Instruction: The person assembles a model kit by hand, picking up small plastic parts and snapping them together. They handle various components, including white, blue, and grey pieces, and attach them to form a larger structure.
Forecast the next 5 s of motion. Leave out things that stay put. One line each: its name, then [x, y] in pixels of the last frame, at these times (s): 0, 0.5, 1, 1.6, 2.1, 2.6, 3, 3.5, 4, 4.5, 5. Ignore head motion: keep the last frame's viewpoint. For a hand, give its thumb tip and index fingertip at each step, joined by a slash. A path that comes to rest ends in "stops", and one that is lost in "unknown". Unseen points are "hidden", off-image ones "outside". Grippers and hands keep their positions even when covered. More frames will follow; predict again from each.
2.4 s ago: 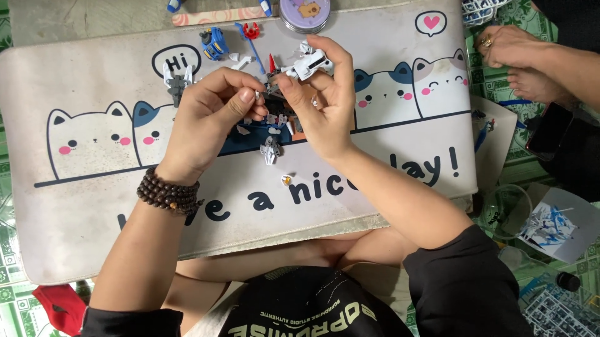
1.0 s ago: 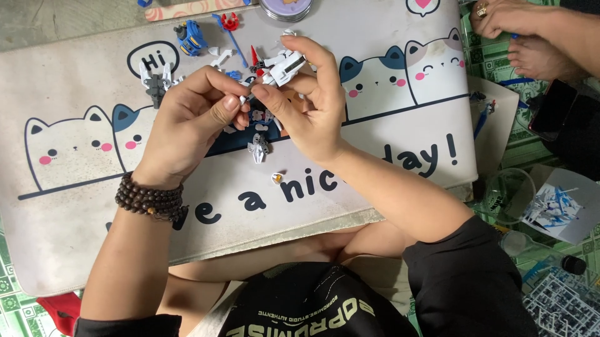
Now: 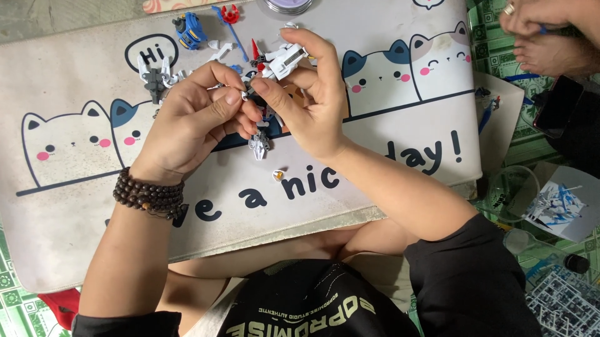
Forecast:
white model leg with grey joint: [279, 65] [279, 63] [280, 64] [284, 59] [285, 61] [286, 59] [280, 66] [277, 63] [275, 65] [277, 81] [278, 85]
tiny white plastic piece: [244, 95] [247, 94] [245, 91] hidden hidden hidden [240, 87] [232, 71] [234, 74] [233, 77] [234, 79]
left hand: [236, 93]/[240, 88] [237, 93]/[240, 93] [240, 93]/[242, 96] [245, 93]/[232, 85] [246, 96]/[238, 91] [253, 98]/[247, 93] [239, 93]/[227, 88] [227, 77]/[223, 71] [230, 81]/[225, 74] [229, 80]/[224, 72] [231, 82]/[221, 76]
right hand: [259, 86]/[290, 34] [261, 85]/[286, 36] [260, 83]/[287, 33] [259, 91]/[289, 29] [264, 93]/[290, 37] [268, 93]/[295, 34] [272, 85]/[286, 49] [272, 77]/[281, 51] [271, 77]/[272, 46] [267, 96]/[267, 72] [267, 98]/[265, 74]

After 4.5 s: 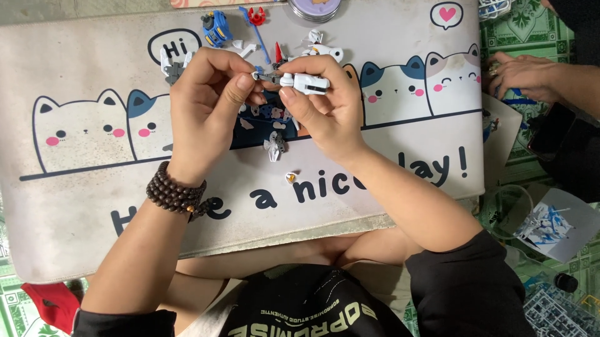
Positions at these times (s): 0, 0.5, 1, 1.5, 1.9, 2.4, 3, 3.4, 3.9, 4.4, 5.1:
white model leg with grey joint: [298, 82] [299, 87] [301, 97] [301, 97] [299, 99] [303, 102] [303, 102] [302, 102] [295, 100] [291, 100] [297, 83]
tiny white plastic piece: [255, 75] [256, 77] hidden hidden hidden [274, 92] [272, 91] [271, 90] [266, 88] [264, 88] [136, 16]
left hand: [251, 78]/[246, 70] [252, 80]/[244, 74] [245, 88]/[252, 89] [252, 90]/[259, 84] [255, 90]/[259, 84] [262, 98]/[269, 88] [261, 102]/[279, 81] [271, 96]/[272, 83] [250, 91]/[260, 78] [249, 96]/[259, 77] [131, 22]/[129, 18]
right hand: [286, 96]/[289, 73] [287, 99]/[288, 75] [285, 107]/[284, 86] [285, 110]/[285, 83] [279, 106]/[272, 80] [280, 102]/[278, 96] [281, 97]/[285, 103] [284, 100]/[280, 96] [281, 106]/[275, 87] [277, 109]/[278, 85] [280, 82]/[277, 70]

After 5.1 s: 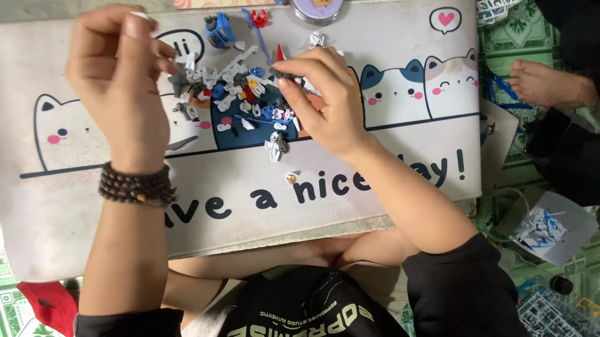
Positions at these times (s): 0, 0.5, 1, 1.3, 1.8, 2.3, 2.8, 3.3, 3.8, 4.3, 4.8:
white model leg with grey joint: [298, 84] [293, 95] [301, 99] stops
white model leg with yellow accent: [330, 52] [330, 52] [330, 52] [330, 52] [330, 52] [326, 51] [330, 51] [346, 80] [341, 52] [321, 54] [313, 53]
red and white model foot: [280, 54] [280, 54] [280, 54] [280, 54] [280, 54] [298, 74] [294, 78] [291, 82] [287, 86] [282, 89] [282, 102]
tiny white plastic piece: [141, 16] hidden hidden hidden hidden [259, 48] [281, 80] [286, 92] [274, 62] [279, 73] [290, 76]
left hand: [136, 22]/[135, 18] [121, 14]/[119, 16] [76, 9]/outside [24, 1]/outside outside [251, 59]/[258, 38] [283, 91]/[280, 65] [283, 98]/[284, 80] [271, 67]/[278, 49] [277, 73]/[281, 63] [285, 81]/[284, 71]
right hand: [281, 82]/[278, 70] [270, 88]/[263, 81] [328, 54]/[320, 45] [335, 70]/[332, 68] [311, 49]/[305, 44] [306, 55]/[297, 55] [308, 51]/[307, 48] [313, 92]/[317, 69] [312, 79]/[311, 64] [301, 77]/[303, 67] [291, 75]/[296, 76]

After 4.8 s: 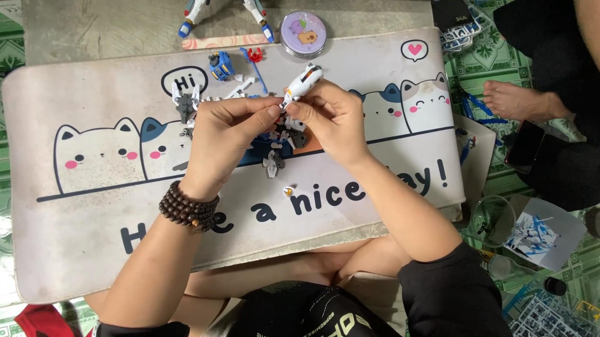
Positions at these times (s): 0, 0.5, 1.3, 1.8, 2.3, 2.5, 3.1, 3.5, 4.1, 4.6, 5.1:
white model leg with yellow accent: [300, 86] [287, 97] [289, 103] [293, 107] [289, 86] [289, 82] [295, 80] [289, 79] [286, 81] [283, 80] [262, 104]
red and white model foot: [277, 128] [277, 138] hidden hidden [280, 130] [286, 127] [300, 126] [296, 128] [297, 135] [298, 133] [303, 132]
tiny white plastic piece: [282, 106] [281, 126] [285, 122] [282, 121] [276, 111] [276, 111] [292, 121] [277, 108] [289, 122] [261, 98] hidden
left hand: [278, 110]/[277, 102] [275, 126]/[277, 121] [283, 125]/[281, 123] [279, 123]/[278, 121] [271, 116]/[275, 114] [271, 116]/[274, 114] [288, 128]/[286, 120] [275, 115]/[276, 108] [284, 128]/[285, 121] [257, 102]/[258, 95] [233, 81]/[258, 121]
right hand: [283, 104]/[287, 105] [282, 115]/[286, 121] [288, 112]/[287, 114] [289, 114]/[288, 113] [287, 111]/[286, 107] [293, 103]/[290, 104] [302, 101]/[297, 100] [302, 101]/[298, 103] [300, 105]/[295, 103] [300, 105]/[292, 94] [294, 103]/[286, 94]

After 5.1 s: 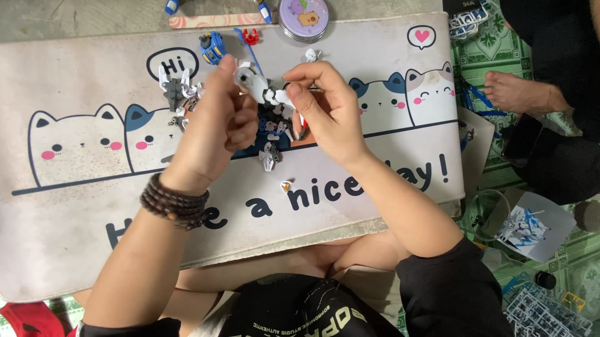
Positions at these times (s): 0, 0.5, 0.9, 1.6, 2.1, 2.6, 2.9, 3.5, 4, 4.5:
white model leg with yellow accent: [259, 88] [230, 104] [187, 94] [217, 111] [229, 110] [267, 119] [267, 132] [324, 61] [278, 113] [274, 120]
red and white model foot: [302, 120] [285, 127] [315, 122] [288, 128] [297, 107] [297, 115] [297, 121] [292, 93] hidden hidden
left hand: [225, 60]/[253, 107] [279, 102]/[277, 122] [208, 86]/[214, 122] [195, 96]/[223, 131] [238, 85]/[266, 127] [242, 84]/[253, 158] [235, 94]/[237, 180] [217, 83]/[232, 27] [254, 79]/[199, 9] [203, 55]/[228, 72]
right hand: [294, 87]/[285, 77] [289, 112]/[279, 100] [324, 109]/[317, 96] [298, 122]/[279, 106] [297, 122]/[274, 82] [277, 120]/[266, 111] [287, 130]/[267, 123] [347, 50]/[335, 40] [290, 93]/[275, 89] [281, 95]/[263, 98]

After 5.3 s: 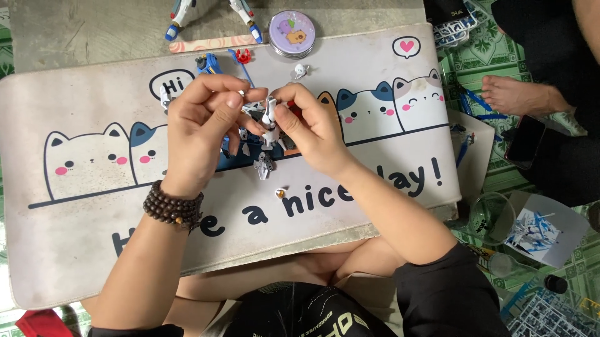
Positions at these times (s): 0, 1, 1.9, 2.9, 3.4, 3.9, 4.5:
white model leg with yellow accent: [270, 122] [282, 134] [284, 133] [274, 126] [284, 131] [290, 138] [279, 120]
tiny white plastic piece: [241, 94] [265, 116] [262, 115] [267, 114] [279, 129] [286, 137] [277, 118]
left hand: [235, 93]/[242, 85] [259, 111]/[265, 112] [256, 112]/[262, 110] [264, 111]/[267, 104] [274, 128]/[279, 119] [281, 136]/[284, 127] [276, 120]/[273, 116]
right hand: [279, 107]/[268, 106] [281, 106]/[268, 117] [281, 106]/[271, 122] [278, 118]/[268, 118] [292, 131]/[286, 121] [298, 133]/[292, 128] [284, 120]/[280, 120]

